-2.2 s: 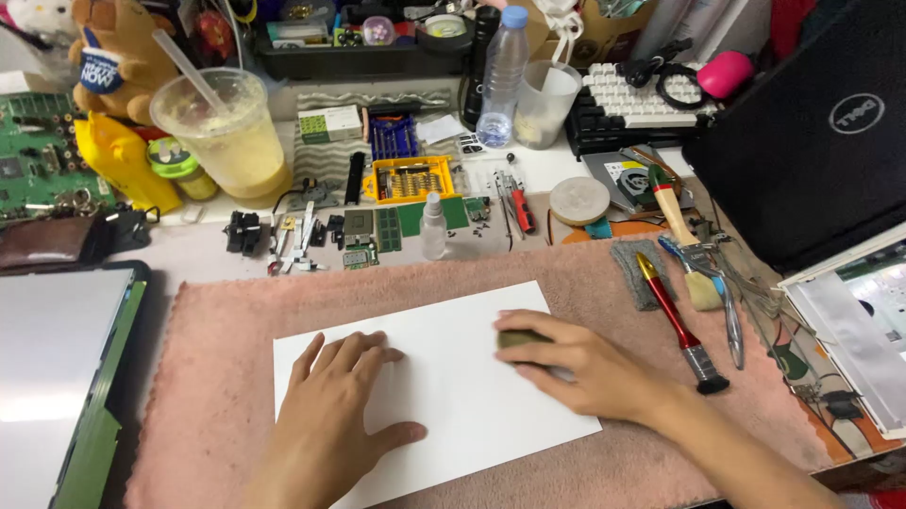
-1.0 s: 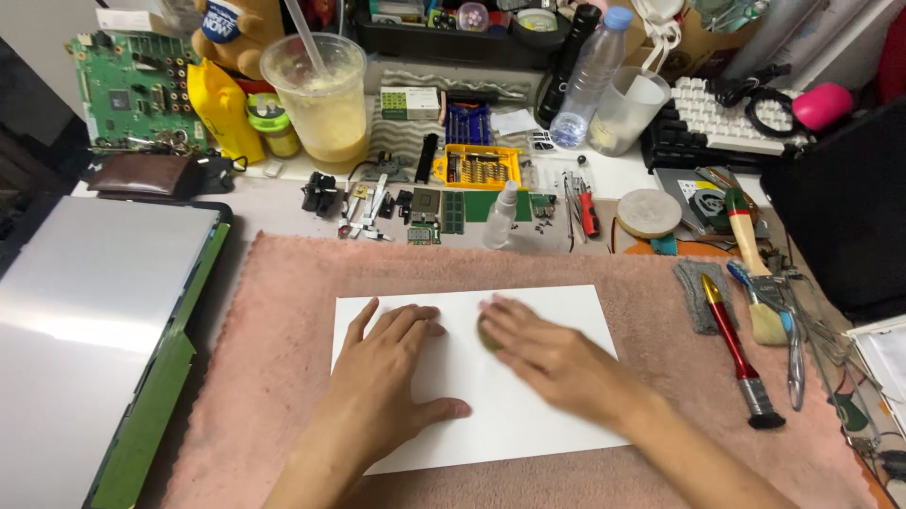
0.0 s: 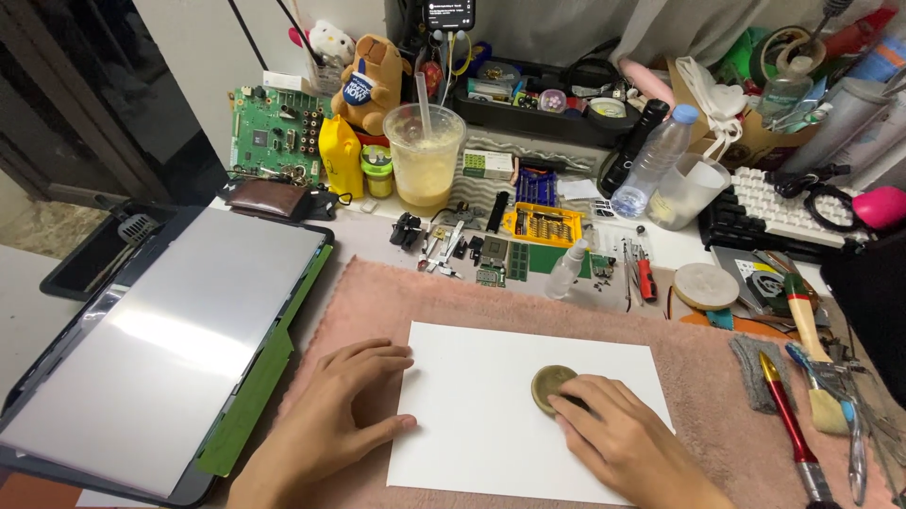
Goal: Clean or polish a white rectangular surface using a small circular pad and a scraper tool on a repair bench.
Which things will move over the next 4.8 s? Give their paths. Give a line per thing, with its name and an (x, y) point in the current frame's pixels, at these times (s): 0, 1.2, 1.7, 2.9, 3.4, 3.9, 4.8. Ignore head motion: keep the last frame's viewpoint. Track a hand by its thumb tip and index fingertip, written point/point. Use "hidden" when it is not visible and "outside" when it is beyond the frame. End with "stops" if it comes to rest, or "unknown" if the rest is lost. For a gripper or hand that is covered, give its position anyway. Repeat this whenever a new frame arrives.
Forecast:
round olive-green polishing pad: (556, 390) (541, 373) (499, 359) (445, 384) (461, 371) (487, 394) (563, 413)
left hand: (417, 426)/(417, 368) (427, 444)/(416, 342) (426, 443)/(414, 338) (417, 473)/(416, 348) (425, 466)/(423, 342) (425, 458)/(427, 343) (417, 464)/(422, 344)
right hand: (560, 423)/(551, 399) (583, 414)/(527, 375) (536, 398)/(481, 362) (472, 415)/(427, 388) (467, 421)/(441, 387) (520, 443)/(471, 408) (601, 455)/(555, 427)

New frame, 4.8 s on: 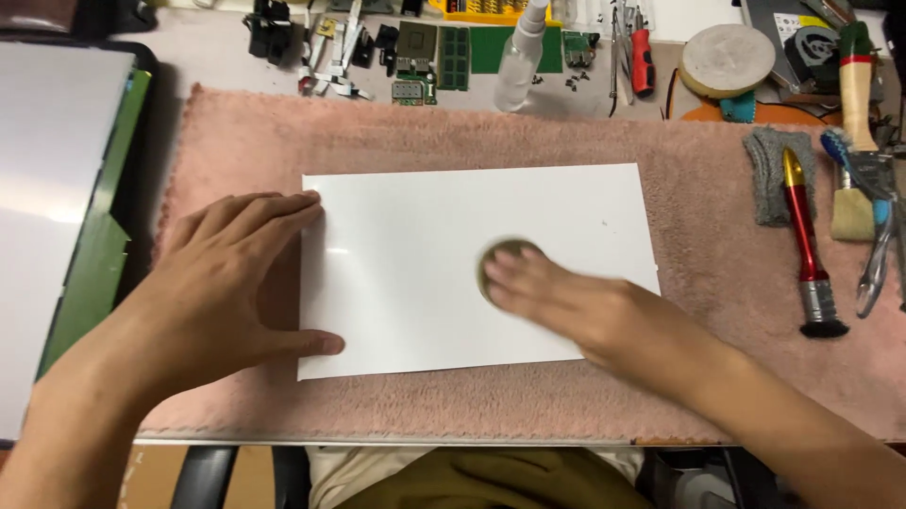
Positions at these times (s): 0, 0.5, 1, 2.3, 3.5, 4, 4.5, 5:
round olive-green polishing pad: (510, 271) (559, 290) (351, 275) (507, 268) (617, 315) (618, 156) (615, 316) (608, 205)
left hand: (335, 353)/(317, 210) (333, 352)/(315, 212) (315, 270)/(320, 240) (318, 261)/(329, 236) (301, 244)/(320, 219) (559, 344)/(534, 176) (556, 355)/(522, 183) (556, 353)/(524, 184)
right hand: (557, 311)/(495, 294) (618, 324)/(546, 308) (405, 324)/(319, 294) (571, 305)/(483, 278) (656, 363)/(600, 342) (640, 190)/(599, 150) (661, 363)/(603, 313) (644, 239)/(593, 203)

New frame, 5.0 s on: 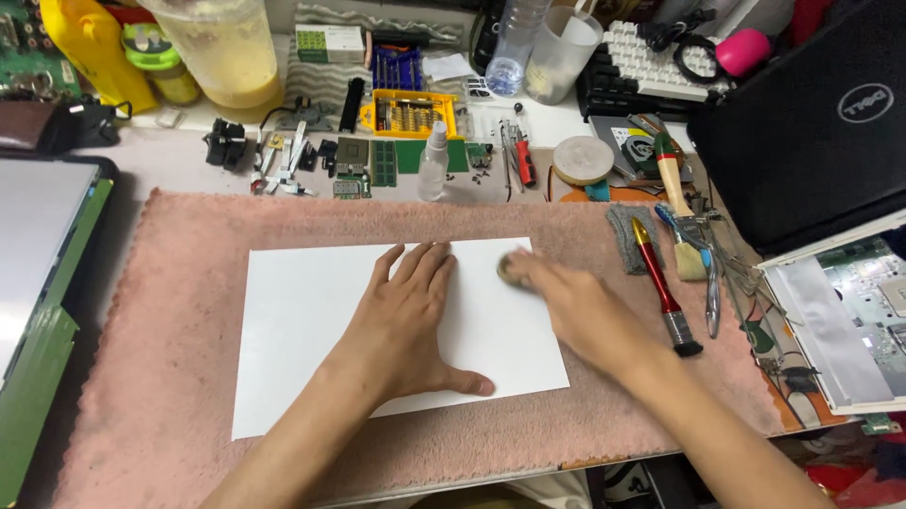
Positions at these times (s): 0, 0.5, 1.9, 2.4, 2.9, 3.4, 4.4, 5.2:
round olive-green polishing pad: (515, 269) (600, 341) (542, 333) (560, 337) (579, 342) (392, 260) (522, 268) (264, 316)
left hand: (490, 401)/(448, 257) (498, 398)/(475, 280) (587, 43)/(576, 53) (561, 1)/(559, 18) (625, 29)/(590, 12) (259, 332)/(266, 309) (264, 340)/(261, 325) (274, 358)/(224, 230)
right hand: (546, 294)/(504, 268) (632, 332)/(601, 314) (576, 335)/(568, 320) unknown

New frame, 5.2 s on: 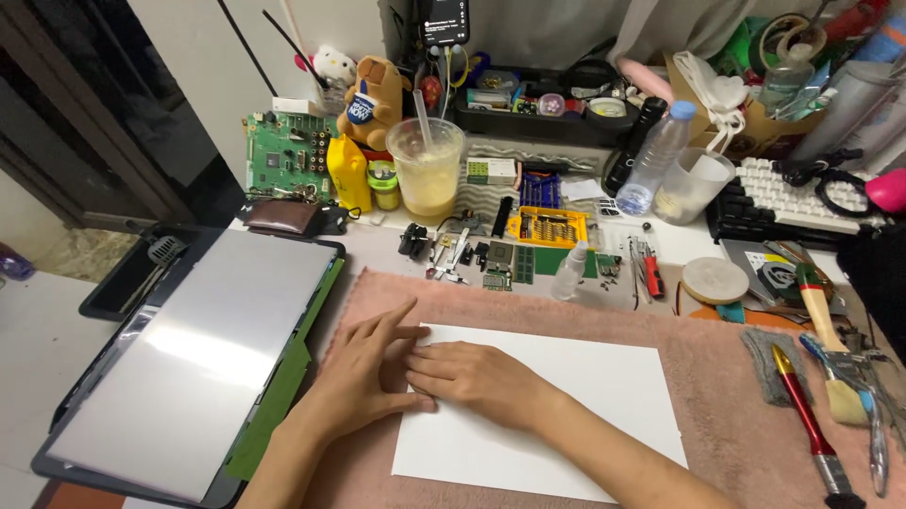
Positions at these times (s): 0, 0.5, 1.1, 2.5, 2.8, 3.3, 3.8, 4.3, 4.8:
round olive-green polishing pad: (428, 373) (453, 376) (676, 409) (665, 444) (625, 433) (422, 446) (618, 469) (742, 419) (528, 372)
left hand: (433, 409)/(417, 303) (433, 404)/(423, 311) (430, 407)/(426, 332) (415, 458)/(429, 359) (423, 395)/(436, 365) (430, 390)/(435, 359) (424, 394)/(430, 362) (434, 402)/(435, 365) (434, 387)/(431, 375)
right hand: (433, 392)/(408, 374) (476, 394)/(435, 376) (758, 434)/(655, 411) (725, 475)/(644, 446) (681, 471)/(604, 445) (450, 465)/(402, 456) outside/(601, 481) (766, 448)/(751, 390) (528, 381)/(540, 368)

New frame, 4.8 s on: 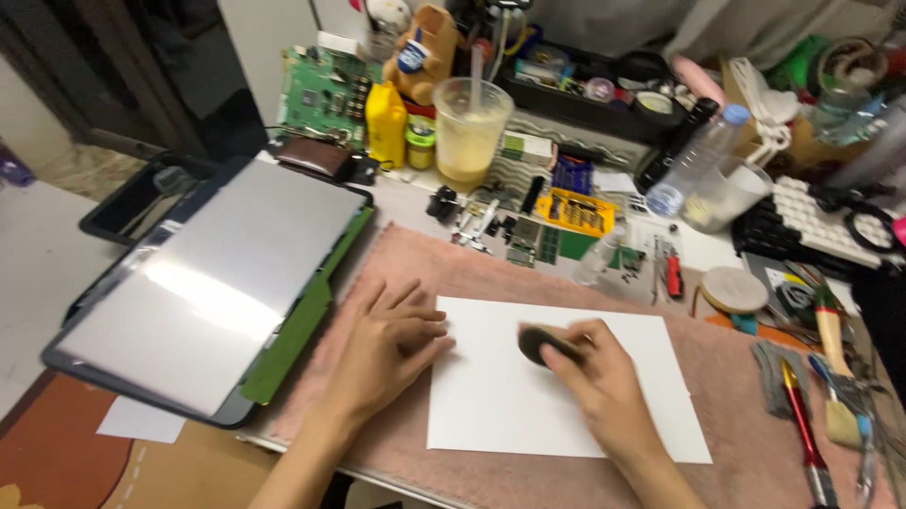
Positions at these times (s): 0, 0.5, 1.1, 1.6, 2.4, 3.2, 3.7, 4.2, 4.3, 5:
round olive-green polishing pad: (546, 346) (452, 312) (451, 318) (450, 359) (470, 309) (512, 300) (505, 391) (544, 311) (530, 305) (545, 466)
left hand: (451, 346)/(449, 334) (444, 349)/(432, 266) (448, 344)/(448, 275) (441, 343)/(447, 301) (445, 341)/(452, 301) (482, 334)/(488, 316) (477, 336)/(488, 314) (497, 327)/(511, 315) (500, 322)/(512, 311) (502, 321)/(503, 332)
right hand: (546, 355)/(559, 344) (467, 339)/(430, 304) (478, 349)/(434, 314) (489, 401)/(430, 359) (500, 338)/(448, 298) (545, 344)/(496, 294) (550, 451)/(486, 388) (585, 356)/(529, 306) (569, 345)/(514, 298) (547, 472)/(521, 441)

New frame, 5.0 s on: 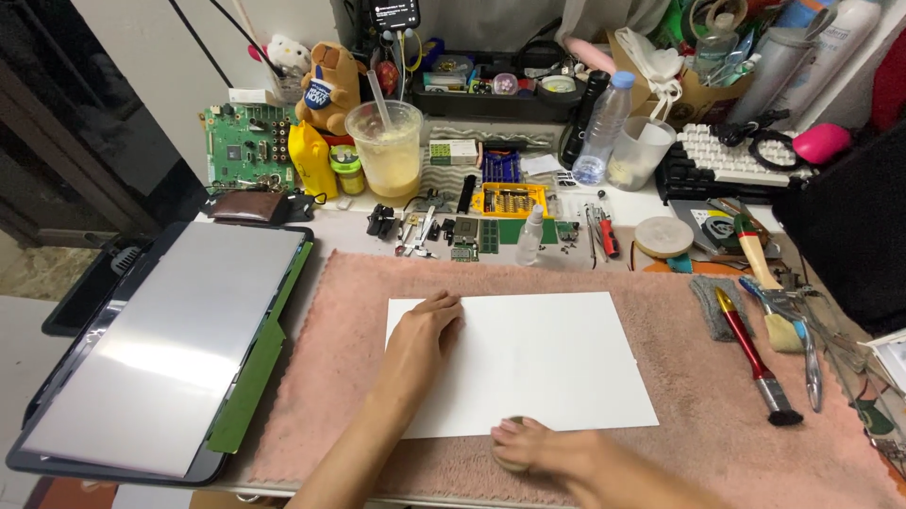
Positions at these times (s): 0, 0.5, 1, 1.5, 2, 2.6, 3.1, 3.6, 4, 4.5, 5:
round olive-green polishing pad: (514, 444) (506, 301) (549, 446) (548, 319) (595, 438) (593, 334) (655, 392) (542, 349) (431, 376) (387, 402) (385, 408)
left hand: (453, 319)/(457, 329) (479, 332)/(482, 316) (480, 343)/(494, 325) (530, 350)/(531, 328) (526, 351)/(539, 331) (562, 360)/(565, 335) (566, 348)/(564, 345) (359, 355)/(360, 351) (345, 355)/(329, 391) (360, 365)/(354, 362) (362, 366)/(356, 362)
right hand: (512, 448)/(492, 427) (523, 316)/(488, 296) (588, 461)/(533, 428) (573, 348)/(533, 311) (628, 450)/(576, 420) (627, 366)/(575, 338) (681, 387)/(641, 369) (521, 393)/(533, 311) (416, 433)/(422, 343) (379, 434)/(365, 403) (383, 439)/(360, 415)

